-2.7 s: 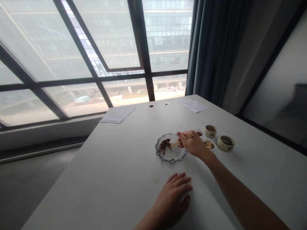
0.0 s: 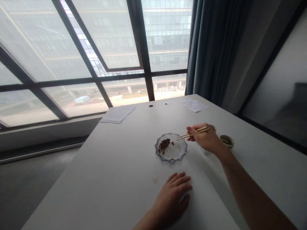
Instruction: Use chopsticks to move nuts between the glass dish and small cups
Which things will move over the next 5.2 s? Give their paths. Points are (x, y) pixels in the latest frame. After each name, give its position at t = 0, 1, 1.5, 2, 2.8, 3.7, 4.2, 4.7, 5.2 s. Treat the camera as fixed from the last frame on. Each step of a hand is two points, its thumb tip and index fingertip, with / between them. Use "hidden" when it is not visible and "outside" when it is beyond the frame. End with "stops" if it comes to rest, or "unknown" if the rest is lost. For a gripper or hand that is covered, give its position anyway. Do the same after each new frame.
pair of wooden chopsticks: (193, 134) (199, 152) (219, 150) (194, 165) (183, 154) (184, 155) (189, 156) (210, 150) (200, 152)
small dark brown nut: (173, 143) (173, 139) (196, 132) hidden hidden hidden hidden hidden hidden
small dark brown nut: hidden hidden hidden hidden hidden hidden (167, 142) (196, 134) hidden
right hand: (186, 127)/(187, 134) (204, 144)/(197, 150) (219, 144)/(214, 146) (199, 164)/(192, 164) (190, 152)/(185, 155) (190, 152)/(184, 156) (195, 153)/(188, 157) (213, 150)/(207, 151) (206, 154)/(199, 155)

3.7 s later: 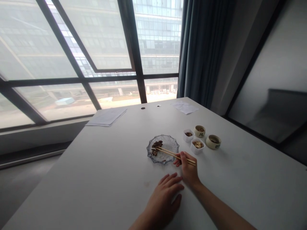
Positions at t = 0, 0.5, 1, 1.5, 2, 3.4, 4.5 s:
pair of wooden chopsticks: (176, 156) (180, 156) (199, 149) (191, 152) (180, 157) (196, 150) (181, 158)
small dark brown nut: hidden (159, 143) (187, 134) hidden hidden hidden hidden
right hand: (182, 152)/(176, 157) (186, 153)/(180, 157) (202, 149)/(197, 151) (196, 153)/(189, 154) (185, 154)/(180, 159) (201, 150)/(195, 152) (187, 156)/(181, 159)

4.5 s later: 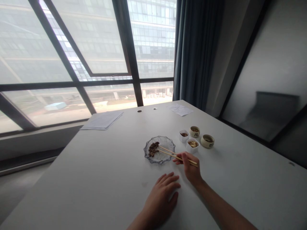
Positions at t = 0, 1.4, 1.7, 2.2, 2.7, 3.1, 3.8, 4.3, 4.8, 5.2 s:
pair of wooden chopsticks: (177, 157) (194, 146) (199, 147) (184, 152) (178, 151) (178, 155) (182, 156) (183, 155) (180, 152) (171, 146)
small dark brown nut: hidden (176, 131) (183, 134) hidden hidden hidden hidden hidden hidden hidden
left hand: (174, 196)/(183, 190) (175, 196)/(183, 190) (175, 195)/(183, 190) (175, 196)/(183, 190) (175, 197)/(183, 189) (181, 202)/(188, 182) (183, 203)/(189, 186) (183, 206)/(189, 189) stops
right hand: (182, 154)/(177, 157) (202, 145)/(194, 146) (204, 145)/(197, 145) (191, 151)/(184, 152) (185, 149)/(179, 153) (184, 150)/(178, 156) (191, 152)/(184, 158) (191, 151)/(184, 156) (186, 150)/(180, 154) (174, 141)/(170, 148)

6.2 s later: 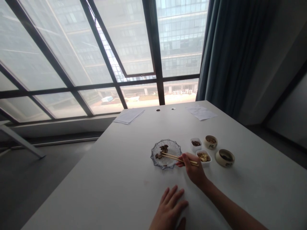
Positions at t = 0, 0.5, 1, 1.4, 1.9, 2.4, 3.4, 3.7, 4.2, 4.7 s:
pair of wooden chopsticks: (180, 159) (185, 157) (227, 154) (226, 154) (186, 159) (183, 159) (191, 157) (220, 152) (225, 155) (185, 161)
small dark brown nut: hidden (163, 149) (195, 139) hidden hidden hidden hidden hidden hidden hidden
small dark brown nut: hidden hidden hidden hidden hidden hidden (166, 146) (190, 135) hidden hidden
left hand: (177, 220)/(188, 205) (178, 220)/(188, 206) (177, 220)/(188, 205) (178, 220)/(188, 206) (181, 222)/(189, 206) (181, 223)/(190, 207) (185, 223)/(190, 207) (179, 223)/(189, 207) (179, 222)/(189, 206) (186, 223)/(189, 206)
right hand: (182, 154)/(179, 160) (190, 151)/(184, 156) (237, 149)/(226, 152) (234, 149)/(225, 152) (188, 154)/(185, 159) (186, 154)/(183, 158) (198, 152)/(193, 155) (230, 149)/(222, 151) (233, 152)/(225, 154) (187, 157)/(185, 161)

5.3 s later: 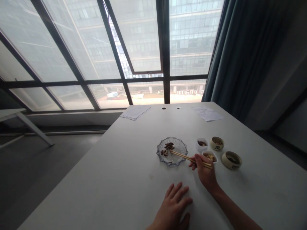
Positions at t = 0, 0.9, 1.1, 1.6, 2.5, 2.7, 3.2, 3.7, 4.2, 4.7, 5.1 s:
pair of wooden chopsticks: (191, 159) (229, 157) (228, 157) (186, 165) (202, 159) (227, 153) (229, 154) (184, 160) (186, 164) (185, 164) (210, 152)
small dark brown nut: (170, 151) (201, 141) hidden hidden hidden hidden hidden hidden hidden hidden hidden
small dark brown nut: hidden hidden hidden hidden (175, 145) (197, 136) hidden hidden hidden hidden hidden
small dark brown nut: hidden hidden hidden hidden hidden hidden hidden hidden hidden (166, 153) (183, 138)
right hand: (195, 155)/(190, 159) (237, 153)/(229, 155) (233, 154)/(225, 156) (190, 161)/(187, 165) (211, 153)/(202, 157) (238, 149)/(225, 152) (236, 149)/(227, 153) (186, 158)/(185, 162) (188, 161)/(185, 165) (188, 162)/(185, 167) (214, 149)/(208, 152)

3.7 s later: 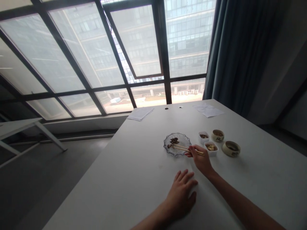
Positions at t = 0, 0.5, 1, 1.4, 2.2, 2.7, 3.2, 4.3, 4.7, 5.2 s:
pair of wooden chopsticks: (188, 149) (189, 152) (189, 153) (209, 140) (224, 135) (187, 149) (186, 150) (217, 137) (228, 143) (199, 150)
small dark brown nut: hidden hidden (172, 145) (185, 130) hidden hidden hidden hidden hidden hidden
right hand: (190, 146)/(189, 152) (191, 149)/(189, 154) (192, 150)/(189, 155) (212, 136)/(208, 140) (223, 129)/(221, 134) (189, 147)/(187, 151) (187, 148)/(184, 150) (222, 133)/(216, 136) (231, 138)/(227, 141) (203, 146)/(199, 148)

